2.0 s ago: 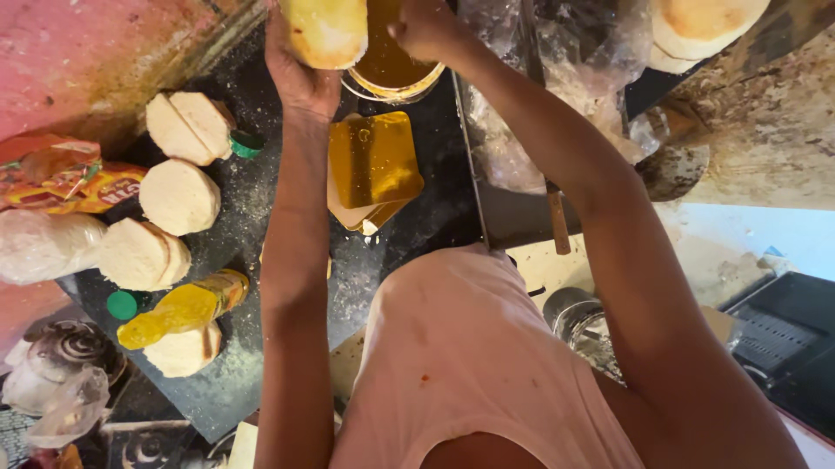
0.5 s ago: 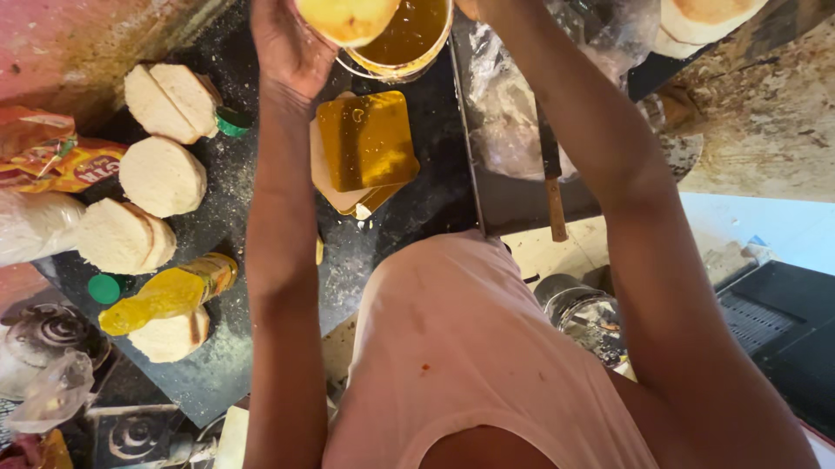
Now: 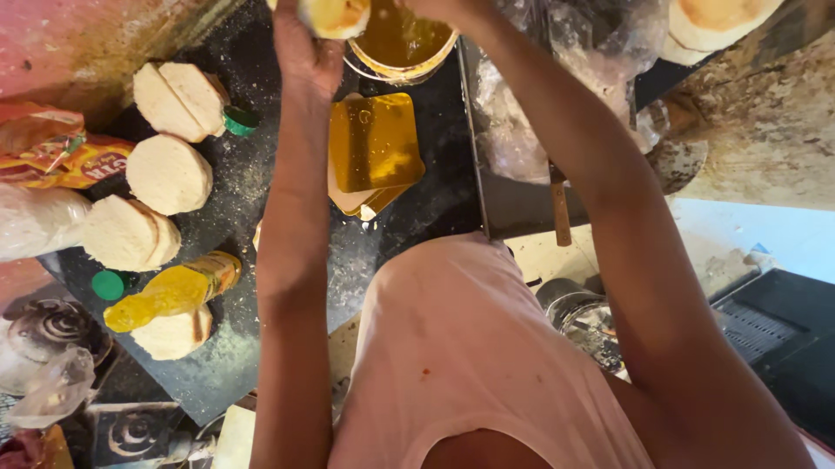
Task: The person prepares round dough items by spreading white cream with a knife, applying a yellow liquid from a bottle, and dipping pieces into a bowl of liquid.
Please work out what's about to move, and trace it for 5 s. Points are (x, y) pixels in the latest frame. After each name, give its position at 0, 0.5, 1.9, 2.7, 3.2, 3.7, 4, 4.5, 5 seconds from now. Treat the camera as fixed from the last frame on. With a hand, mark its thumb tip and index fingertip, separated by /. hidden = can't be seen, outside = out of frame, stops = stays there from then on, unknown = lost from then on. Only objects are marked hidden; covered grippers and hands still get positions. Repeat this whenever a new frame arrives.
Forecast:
round yellow sponge cake layer: (334, 13) outside outside outside outside (336, 3) outside outside outside

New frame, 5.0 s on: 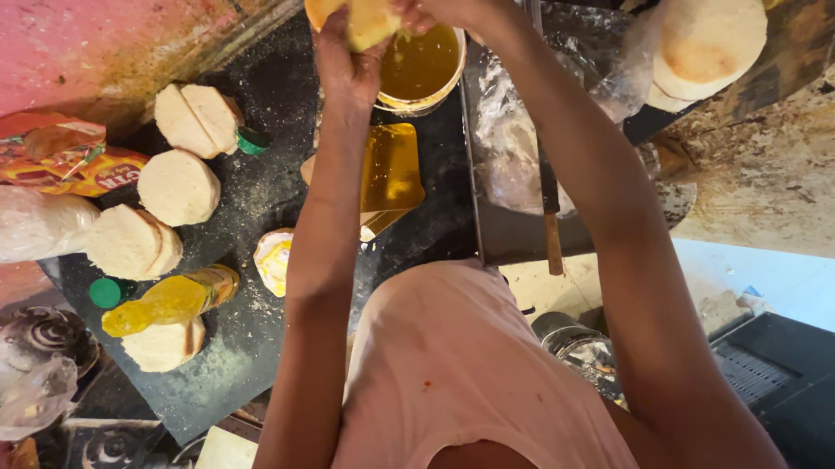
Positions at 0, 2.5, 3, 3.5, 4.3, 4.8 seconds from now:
round yellow sponge cake layer: (355, 18) (381, 60) (356, 86) (383, 70) (382, 51) (367, 26)
left hand: (341, 9)/outside (338, 38)/(363, 44) (348, 81)/(351, 58) (379, 67)/(386, 38) (366, 36)/(375, 18) (343, 3)/(367, 14)
right hand: outside/(402, 6) (425, 35)/(425, 25) (411, 22)/(415, 30) unknown

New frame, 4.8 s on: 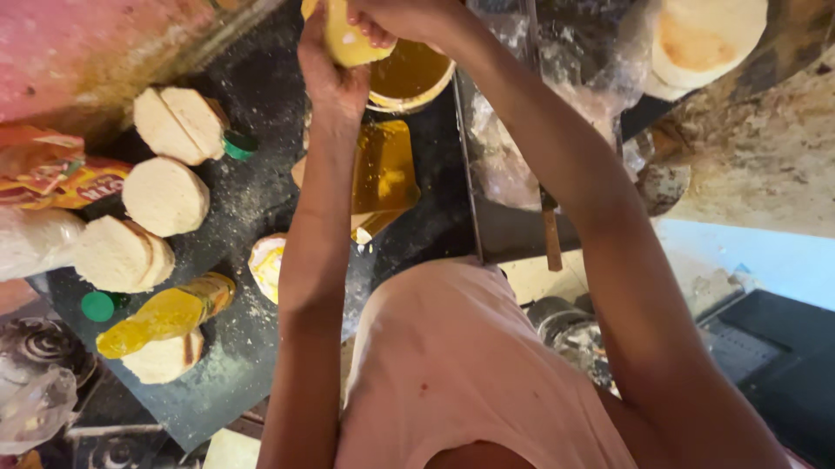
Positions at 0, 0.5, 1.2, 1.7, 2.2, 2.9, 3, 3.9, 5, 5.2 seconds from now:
round yellow sponge cake layer: (350, 29) (347, 17) (325, 39) (339, 30) (394, 98) (248, 302) (251, 296) (248, 284) (253, 288) (248, 294)
left hand: (324, 5)/(349, 16) (327, 12)/outside (295, 50)/(301, 27) (324, 47)/(310, 20) (373, 78)/(358, 51) (223, 297)/(217, 284) (221, 292)/(218, 279) (193, 297)/(212, 265) (207, 275)/(237, 254) (184, 296)/(218, 263)

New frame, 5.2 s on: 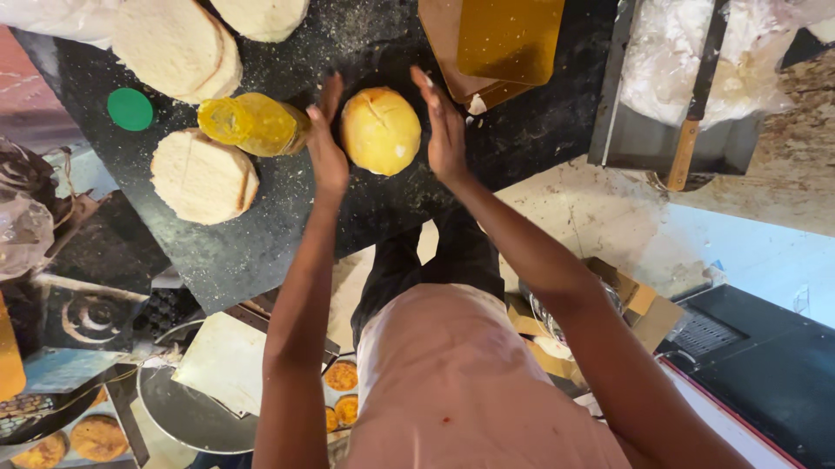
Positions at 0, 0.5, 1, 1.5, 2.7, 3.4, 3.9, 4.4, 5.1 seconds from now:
round yellow sponge cake layer: (381, 130) (381, 135) (371, 126) (375, 143) (392, 147) (382, 143) (374, 136) (364, 139) (358, 139)
left hand: (313, 102)/(346, 81) (325, 84)/(369, 82) (315, 145)/(320, 111) (337, 164)/(324, 138) (353, 181)/(344, 149) (320, 145)/(333, 117) (307, 123)/(333, 95) (302, 113)/(335, 95) (327, 153)/(315, 127)
right hand: (431, 98)/(413, 73) (425, 117)/(414, 88) (417, 96)/(399, 66) (385, 94)/(358, 83) (357, 118)/(348, 137) (369, 89)/(348, 95) (389, 84)/(365, 79) (395, 109)/(377, 89) (354, 101)/(335, 99)

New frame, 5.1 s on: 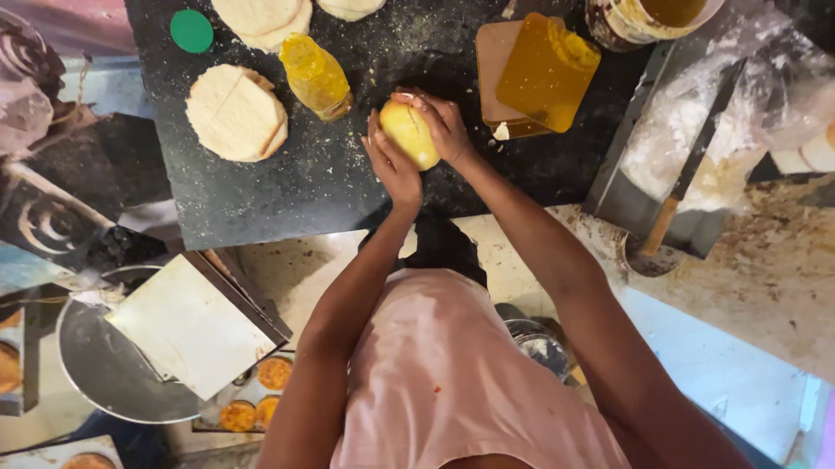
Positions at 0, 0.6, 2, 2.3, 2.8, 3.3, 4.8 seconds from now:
round yellow sponge cake layer: (410, 133) (418, 127) (427, 138) (423, 136) (431, 144) (412, 144) (406, 137)
left hand: (379, 135)/(373, 112) (414, 134)/(401, 100) (391, 157)/(380, 136) (391, 203)/(364, 189) (379, 153)/(388, 126) (347, 122)/(374, 106) (359, 105)/(395, 101)
right hand: (419, 98)/(400, 93) (426, 133)/(414, 98) (421, 98)/(397, 96) (417, 104)/(393, 110) (469, 116)/(449, 94) (412, 200)/(438, 124) (392, 182)/(429, 112)

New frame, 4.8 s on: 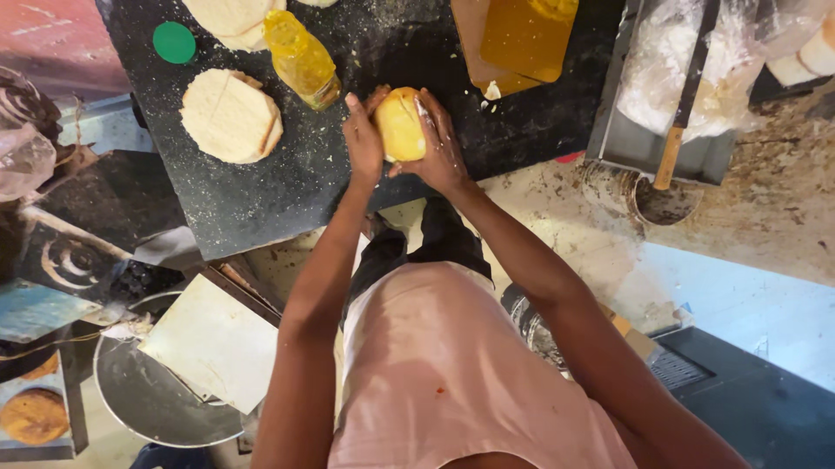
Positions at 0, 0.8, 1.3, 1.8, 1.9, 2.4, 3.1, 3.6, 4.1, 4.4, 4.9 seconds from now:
round yellow sponge cake layer: (401, 125) (424, 124) (412, 186) (355, 279) (330, 277) (255, 243) (331, 211) (453, 167) (402, 199) (291, 244) (242, 242)
left hand: (348, 99)/(383, 90) (378, 138)/(383, 109) (368, 253)/(362, 228) (314, 322)/(321, 275) (288, 323)/(289, 278) (195, 286)/(207, 239) (252, 226)/(300, 182) (375, 157)/(424, 129) (331, 214)/(370, 177) (225, 290)/(253, 241) (169, 300)/(188, 253)
right hand: (393, 173)/(420, 95) (446, 90)/(412, 65) (415, 149)/(378, 149) (347, 235)/(312, 228) (320, 229)/(292, 220) (256, 216)/(244, 200) (346, 203)/(331, 169) (473, 176)/(457, 131) (418, 197)/(394, 162) (301, 231)/(283, 205) (255, 228)/(254, 194)

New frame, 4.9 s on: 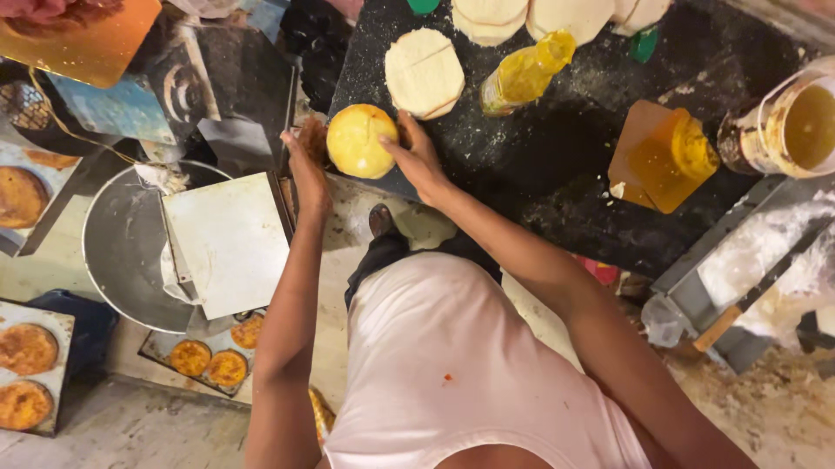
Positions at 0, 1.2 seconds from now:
round yellow sponge cake layer: (363, 141) (363, 123)
left hand: (283, 136)/(314, 117) (339, 121)/(336, 95)
right hand: (385, 137)/(398, 115) (414, 142)/(416, 131)

